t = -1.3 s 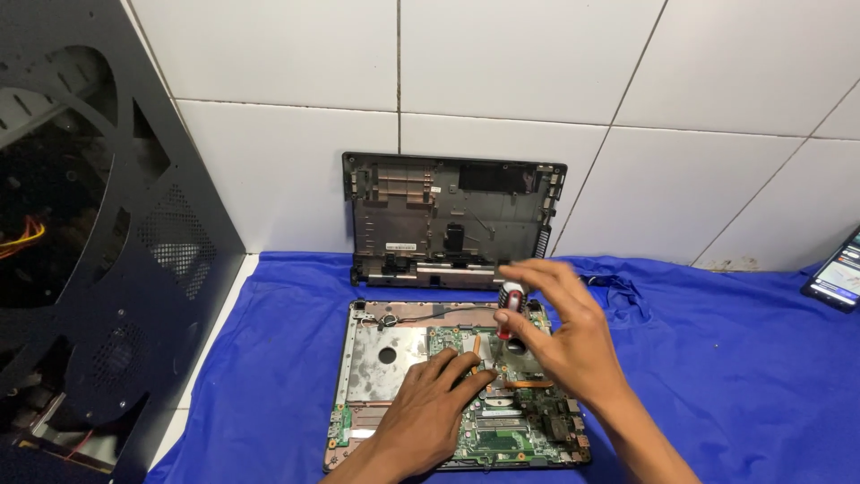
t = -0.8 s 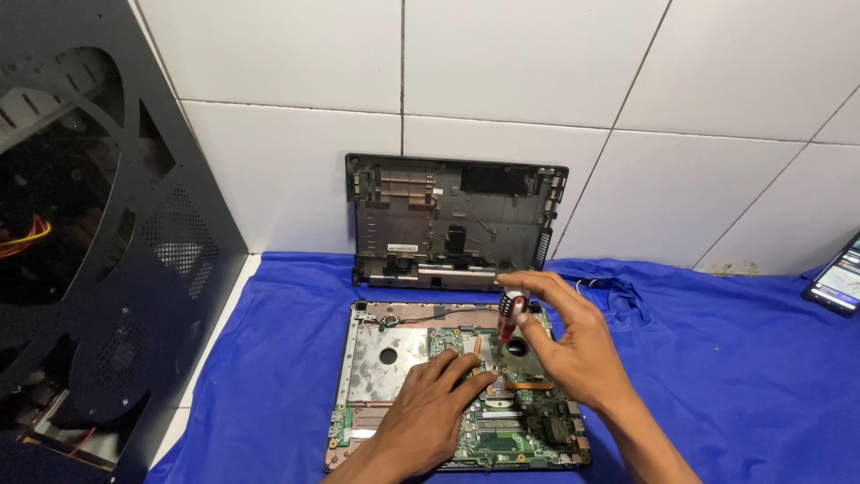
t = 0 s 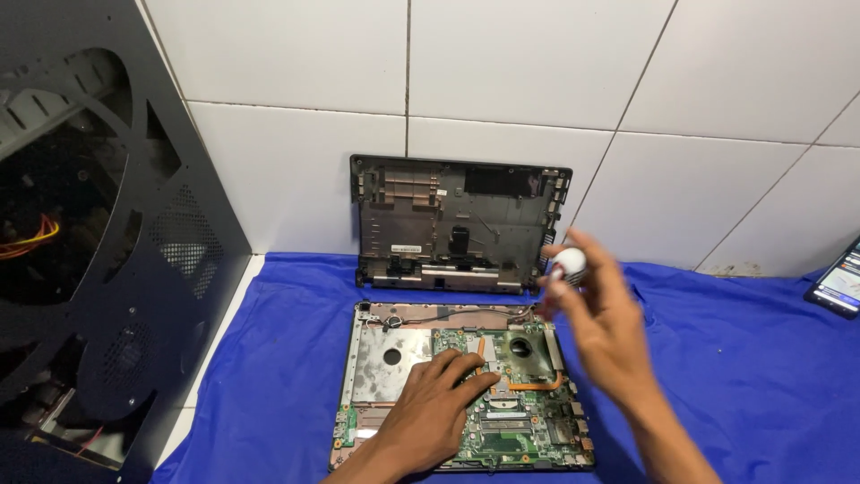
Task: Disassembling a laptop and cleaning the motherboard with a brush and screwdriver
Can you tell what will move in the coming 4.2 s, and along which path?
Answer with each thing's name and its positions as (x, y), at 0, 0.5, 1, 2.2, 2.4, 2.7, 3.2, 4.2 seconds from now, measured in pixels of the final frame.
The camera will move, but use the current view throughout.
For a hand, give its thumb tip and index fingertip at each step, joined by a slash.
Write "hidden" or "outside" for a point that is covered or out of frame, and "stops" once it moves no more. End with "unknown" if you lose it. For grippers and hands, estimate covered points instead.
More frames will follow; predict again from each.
red and white screwdriver: (555, 289) (609, 366) (631, 380) (607, 385) (598, 375) (602, 372) (604, 375) (608, 383)
heatsink with copper heat pipe: (511, 386) (511, 386) (511, 370) (293, 361) (298, 357) (272, 340) (281, 345) (278, 351)
left hand: (459, 408)/(494, 379) (478, 385)/(486, 375) (450, 359)/(480, 362) (260, 363)/(261, 384) (268, 363)/(273, 383) (249, 362)/(249, 357) (283, 376)/(274, 360) (352, 407)/(340, 406)
right hand: (556, 290)/(565, 235) (578, 358)/(573, 323) (577, 366)/(572, 333) (573, 371)/(566, 334) (572, 371)/(566, 335) (572, 373)/(564, 336) (571, 376)/(565, 344) (567, 383)/(575, 373)

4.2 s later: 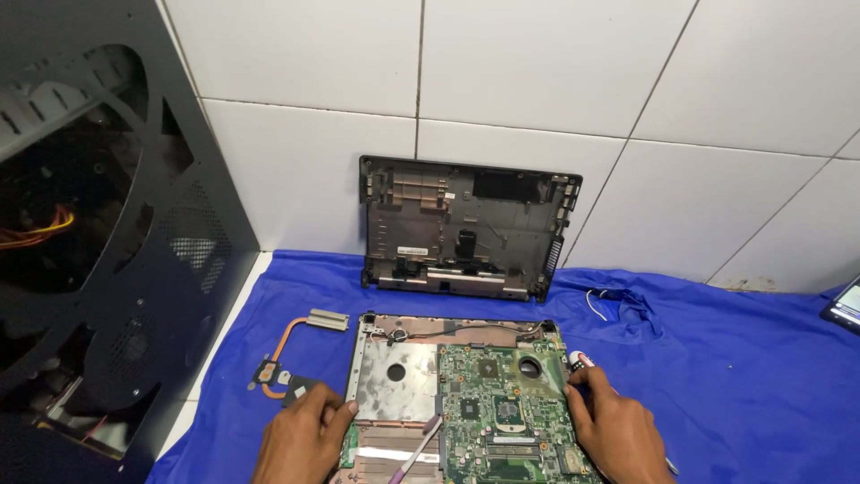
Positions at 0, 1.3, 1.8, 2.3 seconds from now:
pink and white toothbrush: (418, 450) (494, 428) (388, 409) (387, 409)
left hand: (351, 408)/(339, 406) (465, 452)/(463, 451) (351, 398)/(355, 404) (349, 416)/(369, 400)
right hand: (570, 394)/(579, 384) (547, 399)/(572, 351) (548, 396)/(545, 363) (526, 426)/(513, 370)

